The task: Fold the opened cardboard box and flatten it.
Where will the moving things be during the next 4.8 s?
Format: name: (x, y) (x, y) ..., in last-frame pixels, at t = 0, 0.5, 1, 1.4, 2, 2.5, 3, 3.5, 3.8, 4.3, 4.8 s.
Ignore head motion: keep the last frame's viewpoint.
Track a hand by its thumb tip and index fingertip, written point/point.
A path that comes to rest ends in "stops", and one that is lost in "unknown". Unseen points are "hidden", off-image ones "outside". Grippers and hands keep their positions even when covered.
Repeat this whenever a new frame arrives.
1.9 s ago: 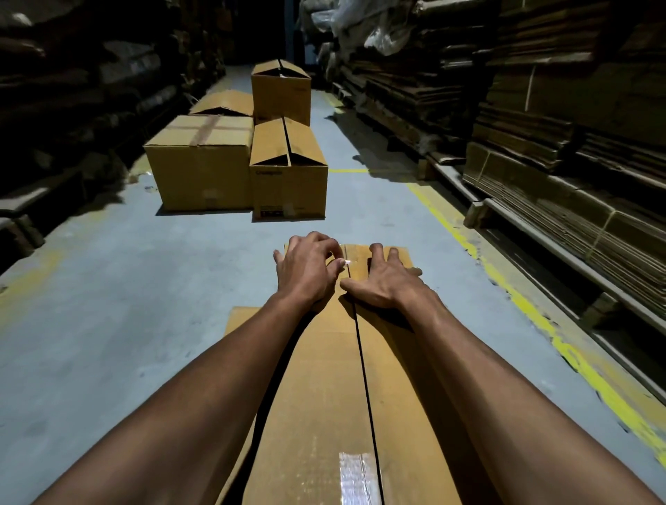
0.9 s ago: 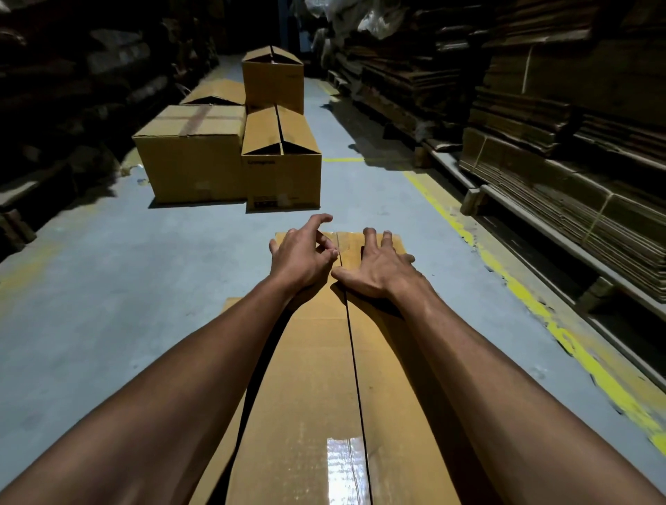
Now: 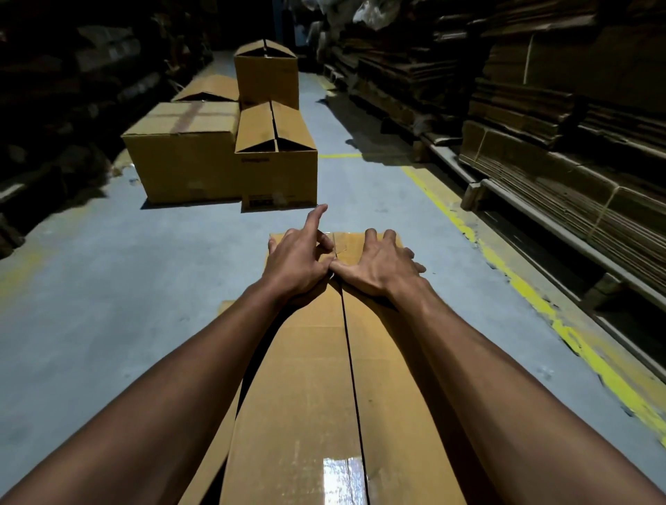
brown Crompton ceiling fan cardboard box: (339, 380) (339, 377) (337, 373) (337, 373) (337, 375) (340, 377) (343, 395) (355, 451) (379, 453) (364, 441) (341, 419)
strip of clear packing tape: (334, 243) (337, 245) (335, 219) (339, 217) (332, 208) stops
left hand: (333, 258)/(325, 205) (327, 243)/(322, 197) (324, 203)/(321, 164) (328, 200)/(318, 167) (322, 173)/(317, 169) (336, 253)/(328, 236) (332, 314)/(294, 265) (374, 363)/(299, 302) (283, 306)/(277, 302) (225, 359)/(179, 287) (242, 381)/(242, 345)
right hand: (327, 256)/(369, 240) (334, 266)/(366, 249) (336, 267)/(366, 244) (338, 268)/(367, 244) (337, 269)/(366, 247) (335, 261)/(366, 249) (323, 320)/(377, 260) (416, 296)/(424, 301) (496, 274)/(505, 282) (452, 404)/(502, 332) (433, 378)/(442, 330)

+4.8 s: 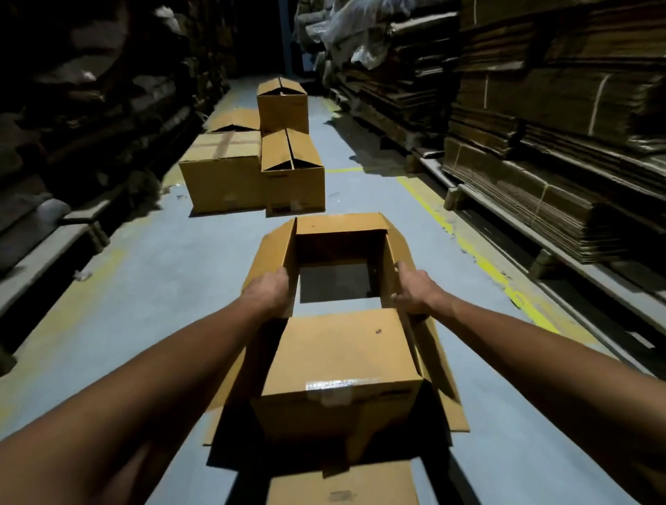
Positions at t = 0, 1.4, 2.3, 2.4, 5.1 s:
brown Crompton ceiling fan cardboard box: (339, 323) (338, 328) (337, 325) (338, 328) (333, 348)
left hand: (282, 301)/(281, 284) (306, 292)/(306, 273) (288, 273)/(278, 254) (285, 281)/(280, 274) (290, 279)/(288, 306)
right hand: (393, 297)/(400, 273) (373, 314)/(383, 276) (405, 301)/(406, 296) (406, 311)/(408, 308) (381, 230)/(366, 258)

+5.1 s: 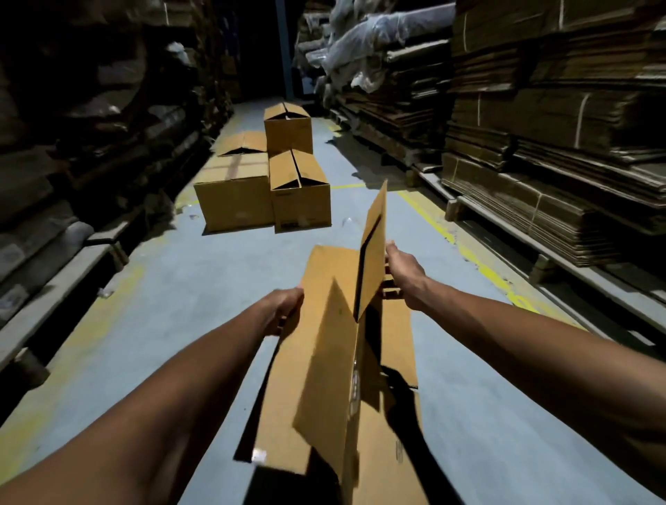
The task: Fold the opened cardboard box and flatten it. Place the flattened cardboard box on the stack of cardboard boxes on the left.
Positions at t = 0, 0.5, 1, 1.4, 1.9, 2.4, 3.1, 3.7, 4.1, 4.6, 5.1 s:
brown Crompton ceiling fan cardboard box: (349, 349) (344, 352) (346, 313) (362, 223) (357, 227) (351, 286) (345, 324) (338, 309) (351, 265) (361, 133) outside
left hand: (307, 287)/(306, 311) (332, 291)/(325, 300) (324, 244)/(327, 240) (309, 184)/(312, 180) (284, 197)/(288, 194) (295, 264)/(292, 277) (283, 355)/(289, 342) (276, 337)/(282, 318) (277, 272)/(280, 255) (260, 150)/(261, 145) (224, 39)/(224, 21)
right hand: (389, 239)/(375, 266) (352, 262)/(334, 283) (379, 267)/(382, 293) (432, 271)/(438, 314) (449, 261)/(470, 295) (442, 289)/(463, 311) (398, 330)/(413, 339) (394, 304)/(399, 309) (425, 264)/(431, 268) (442, 137)/(447, 142) outside

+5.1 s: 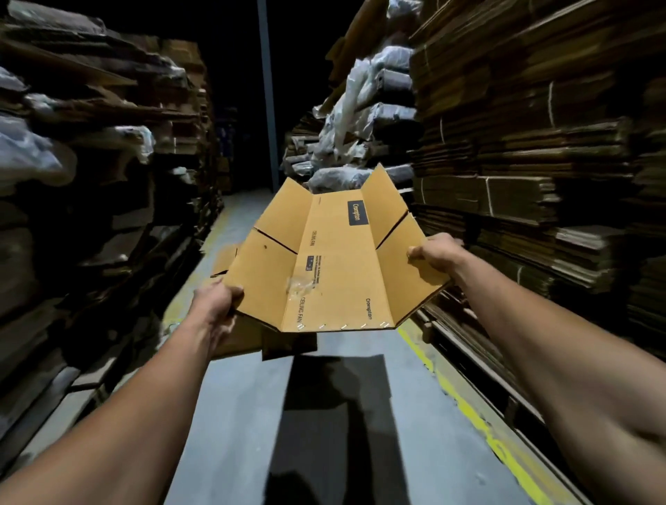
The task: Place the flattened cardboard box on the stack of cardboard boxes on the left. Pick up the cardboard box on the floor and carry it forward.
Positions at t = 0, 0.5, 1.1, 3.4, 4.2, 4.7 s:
brown Crompton ceiling fan cardboard box: (338, 257) outside outside outside outside outside
left hand: (242, 293)/(242, 276) (157, 7)/outside outside outside (90, 3)/(88, 2) (209, 100)/(212, 104)
right hand: (412, 250)/(416, 255) outside outside outside/(20, 44) (127, 5)/(139, 7) (223, 95)/(228, 102)

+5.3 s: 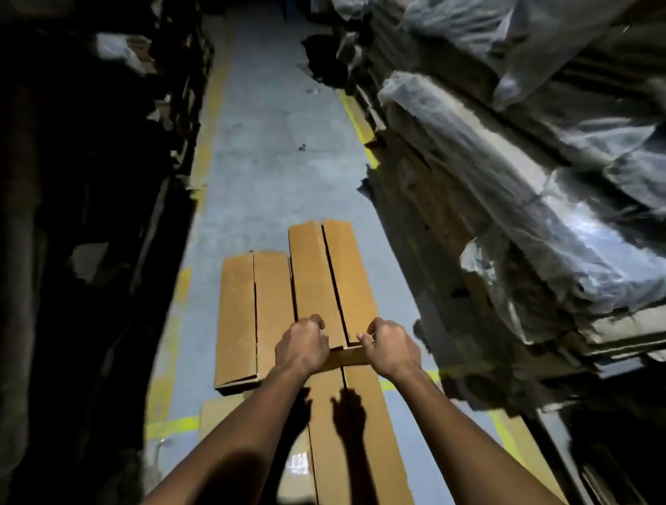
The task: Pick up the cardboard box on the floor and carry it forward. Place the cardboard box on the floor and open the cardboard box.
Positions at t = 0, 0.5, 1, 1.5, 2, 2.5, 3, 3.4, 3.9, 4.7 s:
long brown cardboard box: (332, 288) (332, 290) (332, 291) (336, 269) (365, 336) outside outside outside outside outside
left hand: (327, 331)/(325, 325) (331, 339)/(321, 329) (326, 340)/(293, 333) (329, 339)/(292, 326) outside/(305, 484) unknown
right hand: (358, 332)/(369, 332) (347, 335)/(379, 317) (351, 338)/(369, 329) (367, 340)/(387, 325) outside/(472, 452) unknown

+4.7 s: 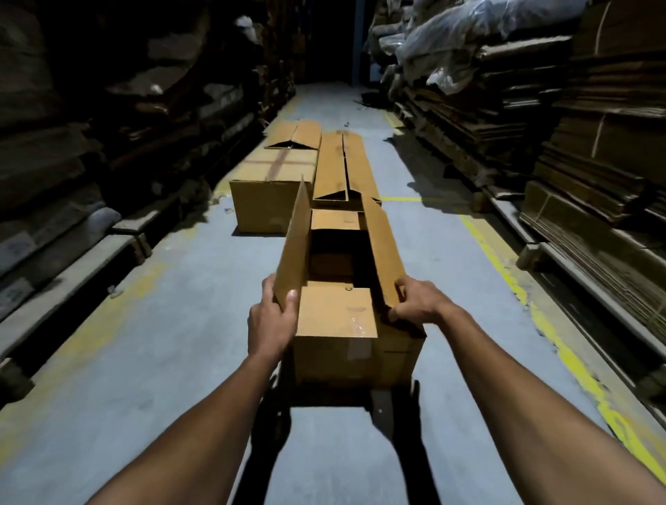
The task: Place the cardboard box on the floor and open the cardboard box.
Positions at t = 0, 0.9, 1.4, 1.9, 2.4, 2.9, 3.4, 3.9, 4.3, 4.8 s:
long brown cardboard box: (343, 297) (350, 291) (351, 293) (348, 297) (352, 326) (356, 332) (354, 353) (356, 366) (358, 351) (362, 347)
left hand: (295, 291)/(277, 274) (282, 299)/(264, 302) (279, 297)/(248, 298) (299, 310)/(293, 291) (343, 342)/(320, 362) (320, 317)/(323, 285) (293, 333)/(290, 315) (325, 318)/(325, 295) (351, 272)/(348, 233) (351, 273)/(346, 245)
right hand: (388, 316)/(397, 290) (396, 310)/(399, 287) (393, 307)/(385, 307) (394, 360)/(366, 341) (359, 366)/(377, 377) (412, 315)/(408, 277) (408, 322)/(411, 313) (411, 327)/(408, 296) (420, 327)/(413, 295) (412, 331)/(411, 291)

